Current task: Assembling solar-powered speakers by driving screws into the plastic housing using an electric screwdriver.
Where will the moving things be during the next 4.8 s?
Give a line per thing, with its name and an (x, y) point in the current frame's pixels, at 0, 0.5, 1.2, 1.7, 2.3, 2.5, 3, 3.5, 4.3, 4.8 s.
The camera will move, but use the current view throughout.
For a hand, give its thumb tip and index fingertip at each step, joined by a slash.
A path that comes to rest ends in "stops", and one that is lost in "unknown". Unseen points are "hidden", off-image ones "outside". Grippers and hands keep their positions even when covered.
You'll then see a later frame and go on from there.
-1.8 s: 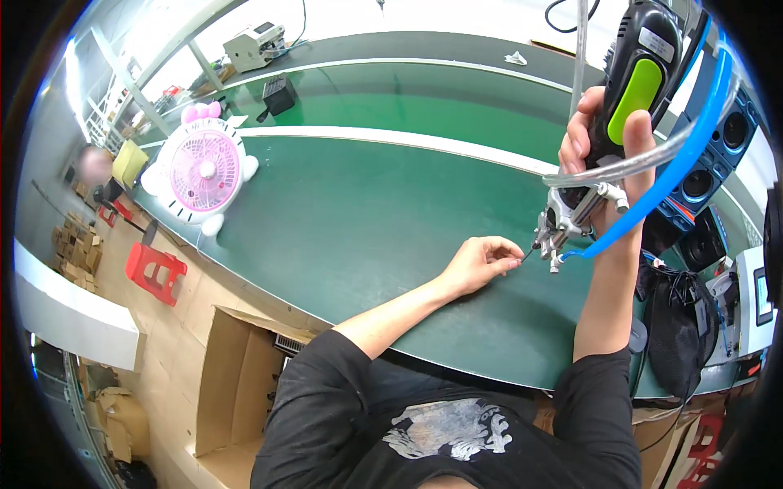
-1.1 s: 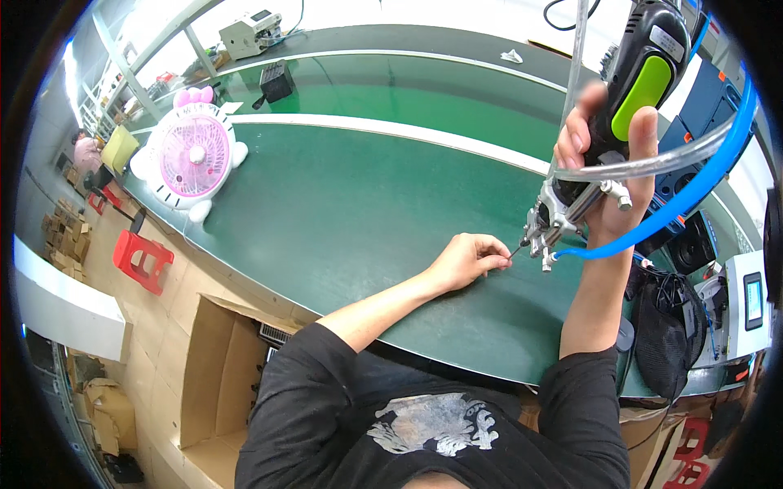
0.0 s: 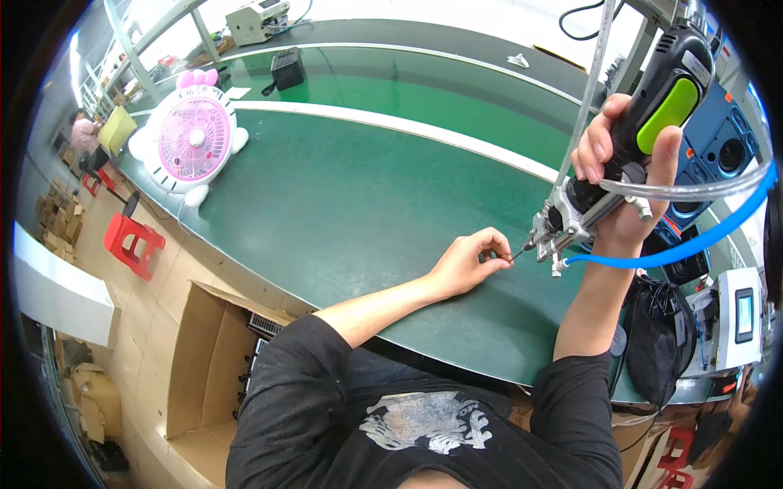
black and green electric screwdriver: (642, 126) (654, 132) (643, 123) (640, 128) (630, 126) (631, 124) (642, 122) (645, 147) (627, 146) (631, 147)
black solar speaker with strap: (288, 70) (288, 70) (288, 70) (288, 70) (288, 70) (288, 70) (288, 70) (288, 70) (293, 37) (340, 57)
left hand: (505, 264)/(505, 251) (507, 276)/(502, 263) (509, 278)/(516, 244) (507, 271)/(506, 262) (501, 272)/(500, 264) (501, 271)/(500, 266) (487, 253)/(493, 226) (316, 113)/(303, 101) (377, 98)/(370, 85) (310, 56)/(304, 71)
right hand: (683, 136)/(600, 102) (710, 149)/(619, 108) (669, 128)/(600, 116) (667, 131)/(595, 111) (654, 135)/(578, 113) (654, 132)/(577, 113) (661, 128)/(602, 106) (679, 150)/(625, 117) (668, 154)/(624, 125) (668, 158)/(626, 130)

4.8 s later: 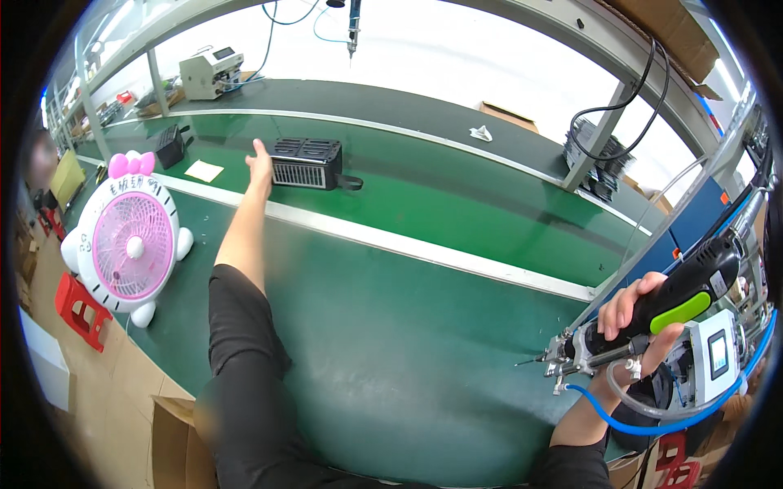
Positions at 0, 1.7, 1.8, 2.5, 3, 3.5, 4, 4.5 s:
black and green electric screwdriver: (651, 309) (669, 303) (673, 298) (658, 287) (651, 276) (609, 316) (713, 321) (674, 370)
black solar speaker with strap: (306, 164) (432, 447) (432, 447) (425, 445) (425, 438) (427, 432) (426, 449) (428, 436)
left hand: (261, 133)/(254, 149) (387, 463)/(345, 406) (390, 466)/(350, 412) (397, 476)/(362, 415) (399, 480)/(365, 421) (402, 478)/(370, 424) (397, 473)/(361, 416) (399, 478)/(361, 417)
right hand: (686, 332)/(644, 280) (709, 291)/(650, 269) (717, 280)/(657, 264) (758, 246)/(688, 230) (723, 196)/(711, 238) (691, 307)/(615, 298) unknown

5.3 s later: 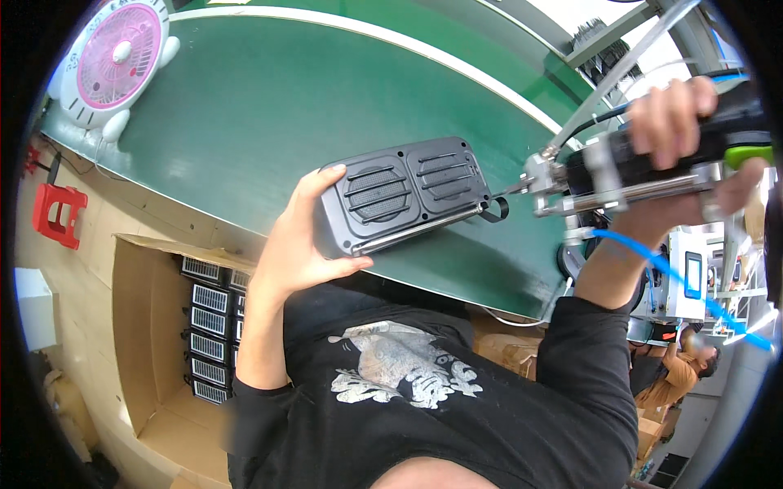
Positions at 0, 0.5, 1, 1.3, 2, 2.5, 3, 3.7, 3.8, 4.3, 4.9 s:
black and green electric screwdriver: (667, 144) (668, 64) (587, 55) (590, 66) (677, 162) (659, 172) (672, 91) (605, 109) (687, 127) (699, 215) (667, 219)
black solar speaker with strap: (404, 196) (436, 202) (435, 205) (435, 206) (438, 204) (436, 204) (474, 212) (470, 214) (472, 214) (473, 209) (470, 207)
left hand: (367, 264)/(338, 167) (413, 268)/(382, 176) (418, 273)/(387, 180) (415, 269)/(385, 177) (411, 270)/(381, 176) (413, 266)/(381, 176) (459, 268)/(420, 178) (460, 266)/(420, 174) (459, 263)/(419, 174) stops

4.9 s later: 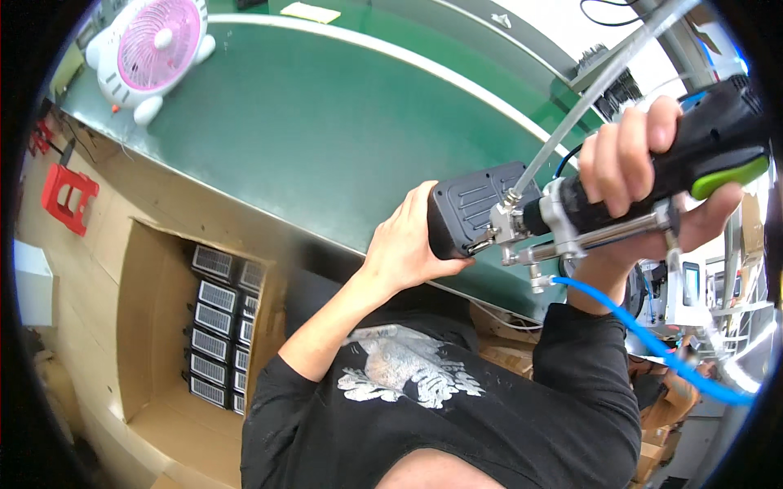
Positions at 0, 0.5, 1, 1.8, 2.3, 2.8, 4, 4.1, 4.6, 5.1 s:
black and green electric screwdriver: (636, 181) (647, 106) (616, 98) (630, 108) (632, 111) (601, 103) (606, 94) (608, 98) (610, 107) (620, 92)
black solar speaker with strap: (480, 208) (426, 188) (419, 188) (425, 193) (422, 196) (428, 189) (259, 313) (265, 307) (270, 311) hidden
left hand: (463, 260)/(439, 181) (391, 204)/(379, 121) (466, 217)/(466, 166) (461, 164)/(457, 158) (456, 165)/(453, 153) (420, 224)/(448, 144) (240, 311)/(249, 313) (250, 306)/(259, 305) (260, 312)/(270, 310) (163, 237)/(138, 212)
right hand: (743, 230)/(665, 135) (696, 99)/(640, 68) (646, 68)/(603, 66) (666, 77)/(613, 76) (670, 82)/(611, 72) (636, 71)/(594, 65) (646, 82)/(619, 66) (653, 86)/(621, 68) (654, 99)/(621, 76) (656, 103)/(602, 69)

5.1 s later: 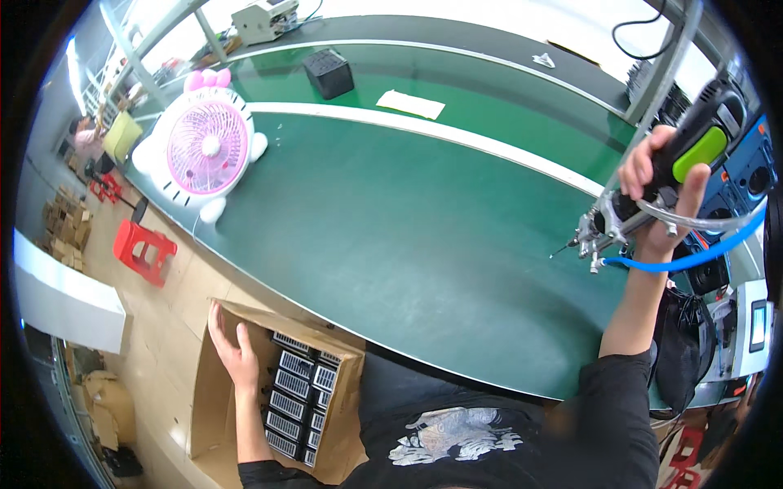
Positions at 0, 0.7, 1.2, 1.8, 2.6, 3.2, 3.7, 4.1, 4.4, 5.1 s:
black and green electric screwdriver: (670, 165) (664, 173) (658, 179) (659, 181) (662, 146) (689, 195) (657, 206) (671, 209) (747, 230) (719, 287)
black solar speaker with strap: (328, 73) (330, 75) (350, 76) (383, 75) (405, 176) (472, 342) (467, 349) stops
left hand: (239, 326)/(214, 304) (344, 94)/(311, 91) (321, 93)/(301, 83) (365, 99)/(335, 62) (371, 225)/(344, 144) (421, 382)/(395, 307) (435, 394)/(404, 314) (438, 384)/(411, 312) (438, 384)/(407, 309) (439, 394)/(406, 313)
right hand: (710, 172)/(648, 134) (704, 196)/(658, 155) (695, 193)/(669, 164) (699, 198)/(667, 165) (669, 144)/(626, 132) unknown

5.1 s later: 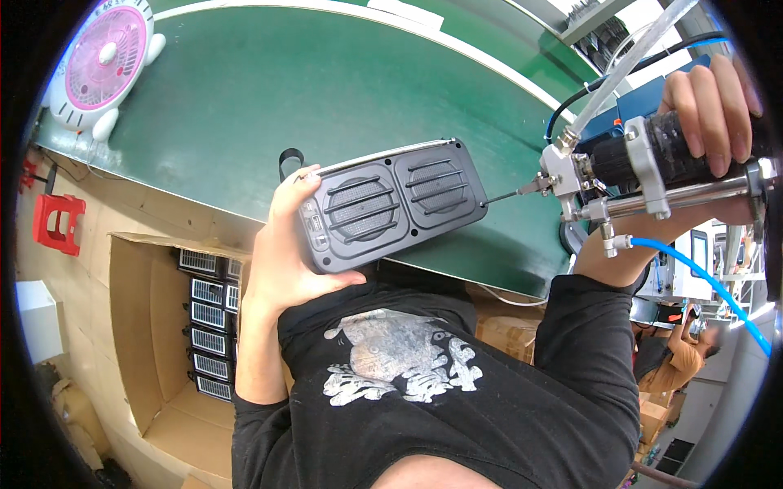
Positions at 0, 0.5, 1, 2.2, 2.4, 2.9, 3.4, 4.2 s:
black and green electric screwdriver: (691, 149) (671, 157) (681, 56) (723, 156) (706, 161) (664, 172) (695, 80) (605, 58)
black solar speaker with strap: (391, 204) (389, 205) (426, 197) (426, 195) (428, 196) (423, 198) (454, 194) (455, 204)
left hand: (363, 281)/(313, 175) (353, 274)/(316, 175) (395, 266)/(360, 171) (386, 272)/(359, 169) (388, 275)/(359, 171) (384, 265)/(361, 171) (440, 252)/(390, 160) (449, 254)/(401, 165)
right hand: (746, 230)/(747, 133) (769, 263)/(712, 127) unknown

